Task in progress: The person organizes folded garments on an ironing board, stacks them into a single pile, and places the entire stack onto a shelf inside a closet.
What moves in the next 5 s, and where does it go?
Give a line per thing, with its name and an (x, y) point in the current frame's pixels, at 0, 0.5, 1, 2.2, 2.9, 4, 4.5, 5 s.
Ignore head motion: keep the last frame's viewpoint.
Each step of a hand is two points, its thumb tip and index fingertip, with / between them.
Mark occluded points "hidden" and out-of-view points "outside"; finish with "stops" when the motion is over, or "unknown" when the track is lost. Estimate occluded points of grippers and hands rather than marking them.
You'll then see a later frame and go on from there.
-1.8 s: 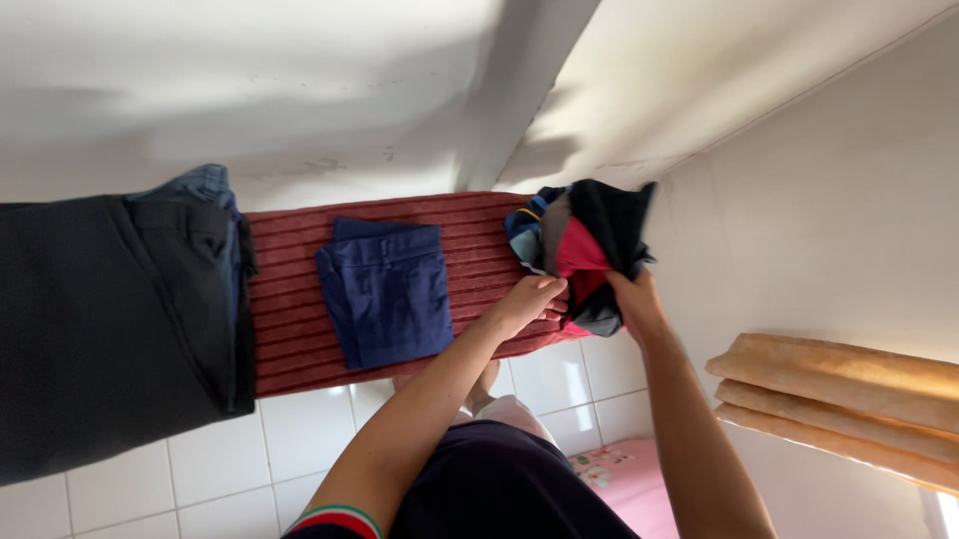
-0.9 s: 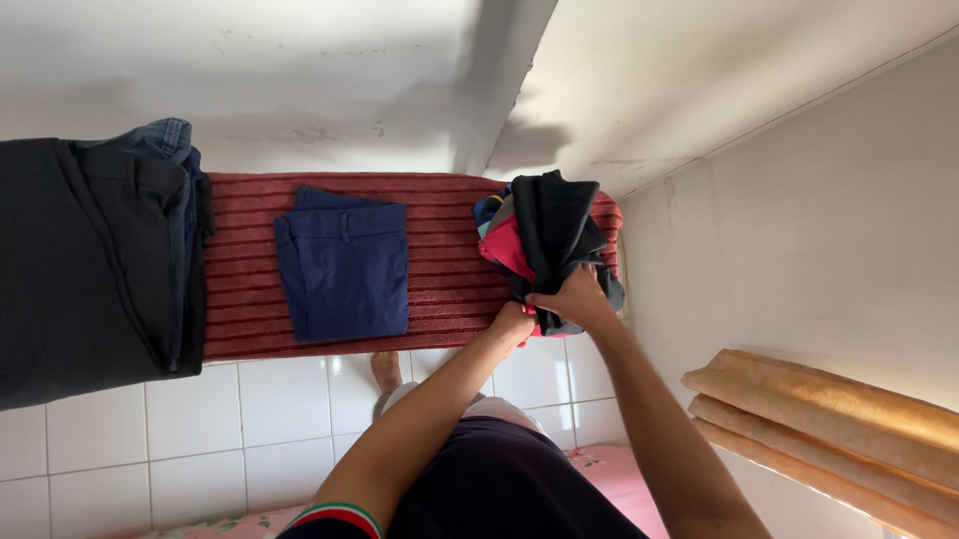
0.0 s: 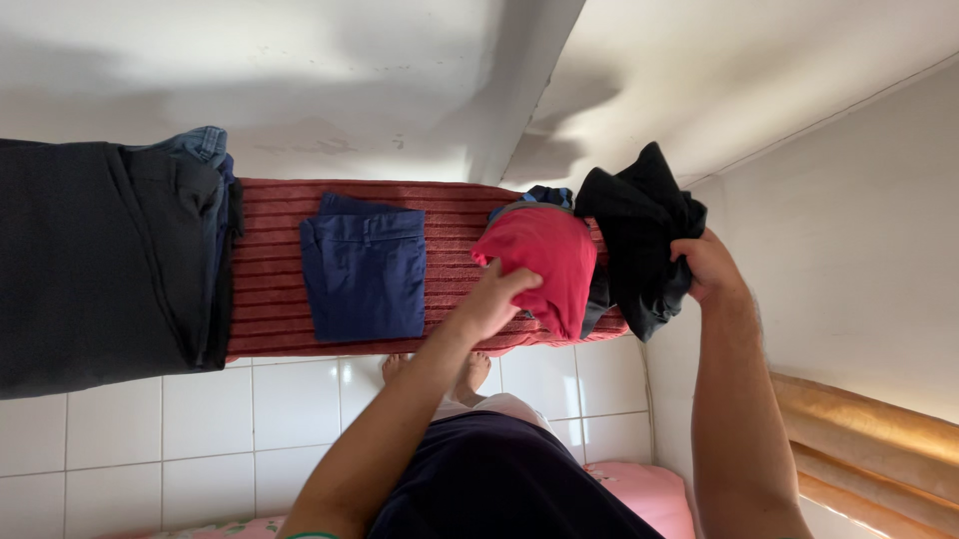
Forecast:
red shorts with gray waistband: (539, 262) (340, 199) (334, 199) (367, 259) (339, 261) stops
blue and black plaid shorts: (545, 198) (545, 198) (545, 198) (545, 198) (545, 198) (523, 227) (523, 235) (526, 234)
black folded shorts: (644, 240) (575, 245) (558, 251) (558, 251) (558, 251) (591, 240) stops
left hand: (540, 276)/(546, 255) (347, 212)/(347, 191) (302, 205)/(316, 181) (343, 279)/(334, 273) (348, 265)/(308, 225) (539, 265)/(528, 256) (578, 272)/(578, 277) (569, 293)/(578, 268)
right hand: (674, 255)/(659, 223) (527, 291)/(562, 254) (423, 174)/(376, 185) (399, 275)/(414, 255) (517, 292)/(571, 249) (613, 273)/(600, 264) (601, 271)/(593, 262) (581, 326)/(587, 276)

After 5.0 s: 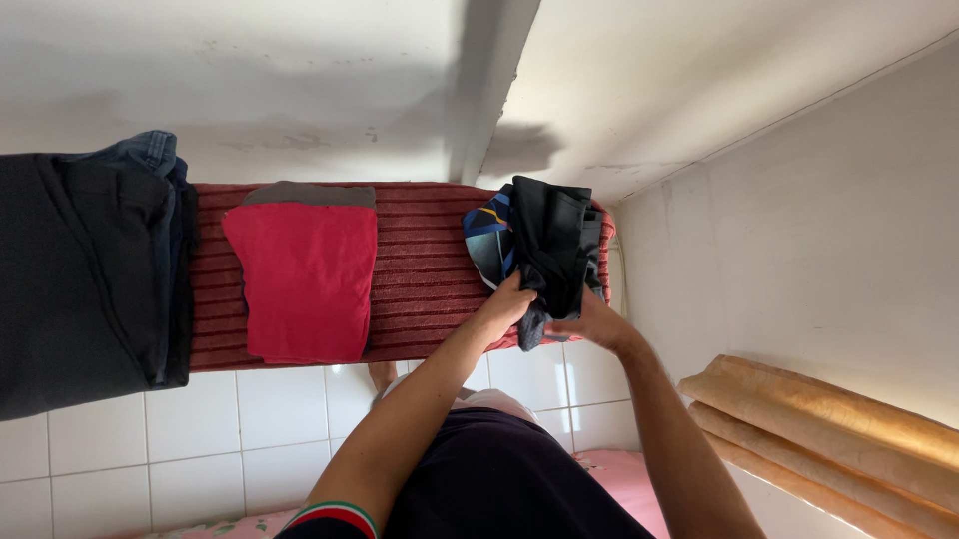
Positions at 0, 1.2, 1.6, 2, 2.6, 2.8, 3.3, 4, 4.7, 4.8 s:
blue and black plaid shorts: (489, 238) (386, 264) (329, 286) (302, 270) (283, 274) stops
dark gray striped shorts: (532, 322) (532, 322) (532, 322) (532, 322) (532, 322) (532, 322) (532, 322) (500, 296) (428, 281) (428, 282)
black folded shorts: (556, 247) (550, 252) (536, 256) (536, 256) (536, 256) (536, 256) (536, 256) (556, 237) (557, 253) (557, 253)
left hand: (537, 296)/(547, 270) (343, 257)/(381, 245) (272, 263)/(317, 259) (265, 246)/(271, 234) (302, 273)/(287, 232) (308, 279)/(293, 236) (457, 297)/(456, 281) (468, 291)/(476, 289) (393, 268)/(394, 268) (379, 263)/(391, 268)
right hand: (546, 330)/(554, 278) (509, 326)/(520, 282) (398, 253)/(381, 255) (345, 271)/(357, 232) (373, 274)/(388, 241) (461, 294)/(464, 256) (544, 303)/(546, 284) (579, 259)/(575, 252) (457, 286)/(484, 263) (456, 287)/(479, 269)

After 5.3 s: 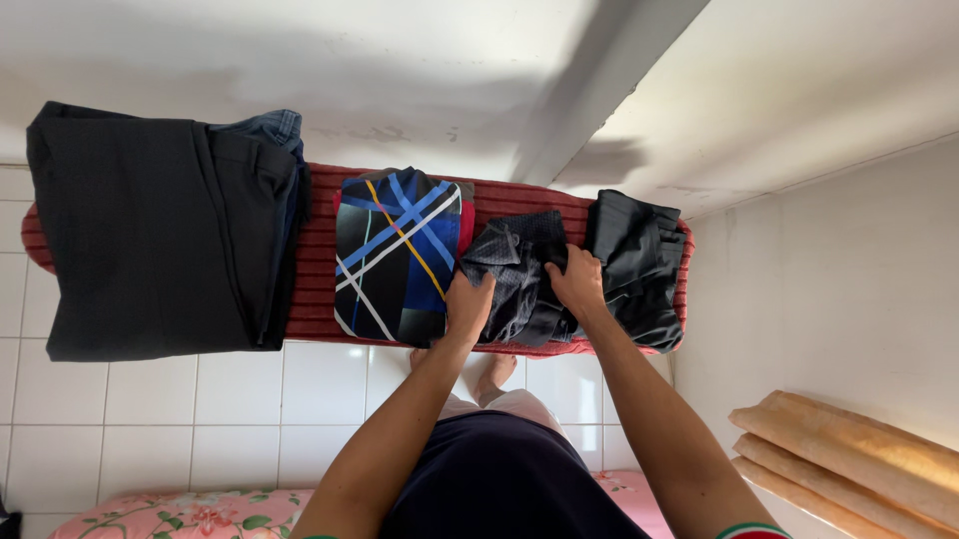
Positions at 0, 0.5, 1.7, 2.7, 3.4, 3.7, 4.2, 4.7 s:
dark gray striped shorts: (518, 279) (529, 297) (395, 192) (393, 258) stops
left hand: (489, 269)/(467, 270) (510, 273)/(497, 256) (335, 230)/(338, 203) (350, 298)/(354, 279) (434, 318)/(418, 261) (500, 307)/(510, 275) (590, 323)/(566, 282) (571, 260)/(585, 267)
right hand: (555, 258)/(569, 243) (515, 263)/(504, 228) (440, 255)/(414, 221) (416, 303)/(414, 283) (429, 246)/(449, 205) (573, 266)/(596, 247) (644, 298)/(671, 293) (661, 274)/(657, 282)

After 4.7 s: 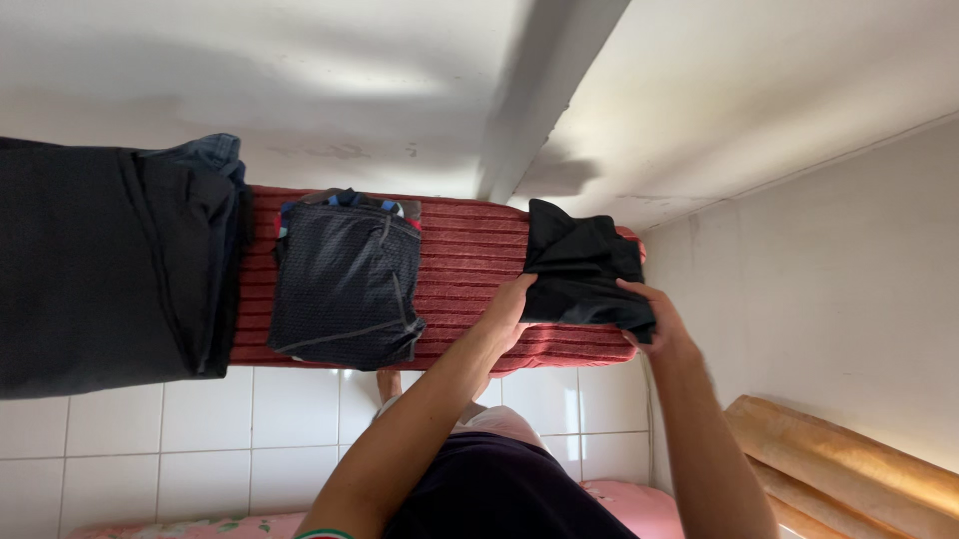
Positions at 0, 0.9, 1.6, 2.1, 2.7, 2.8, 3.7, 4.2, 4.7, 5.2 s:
black folded shorts: (584, 273) (348, 235) (357, 275) (367, 280) (364, 269) (364, 271) (109, 239) (43, 284) (57, 285) (145, 291)
stack of folded dark trousers: (108, 265) (108, 265) (108, 265) (108, 265) (108, 265) (108, 265) (108, 265) (108, 265) (108, 265) (167, 158)
left hand: (532, 273)/(547, 279) (305, 239)/(324, 239) (323, 290)/(311, 303) (339, 274)/(333, 267) (313, 251)/(345, 261) (316, 250)/(343, 261) (22, 208)/(125, 204) outside/(49, 241) outside/(36, 243) (52, 238)/(112, 261)
right hand: (621, 284)/(618, 292) (410, 258)/(412, 233) (428, 267)/(442, 262) (422, 271)/(451, 269) (412, 253)/(402, 267) (410, 255)/(403, 268) (204, 240)/(236, 231) (132, 257)/(187, 253) (163, 260)/(214, 241) (251, 249)/(286, 255)

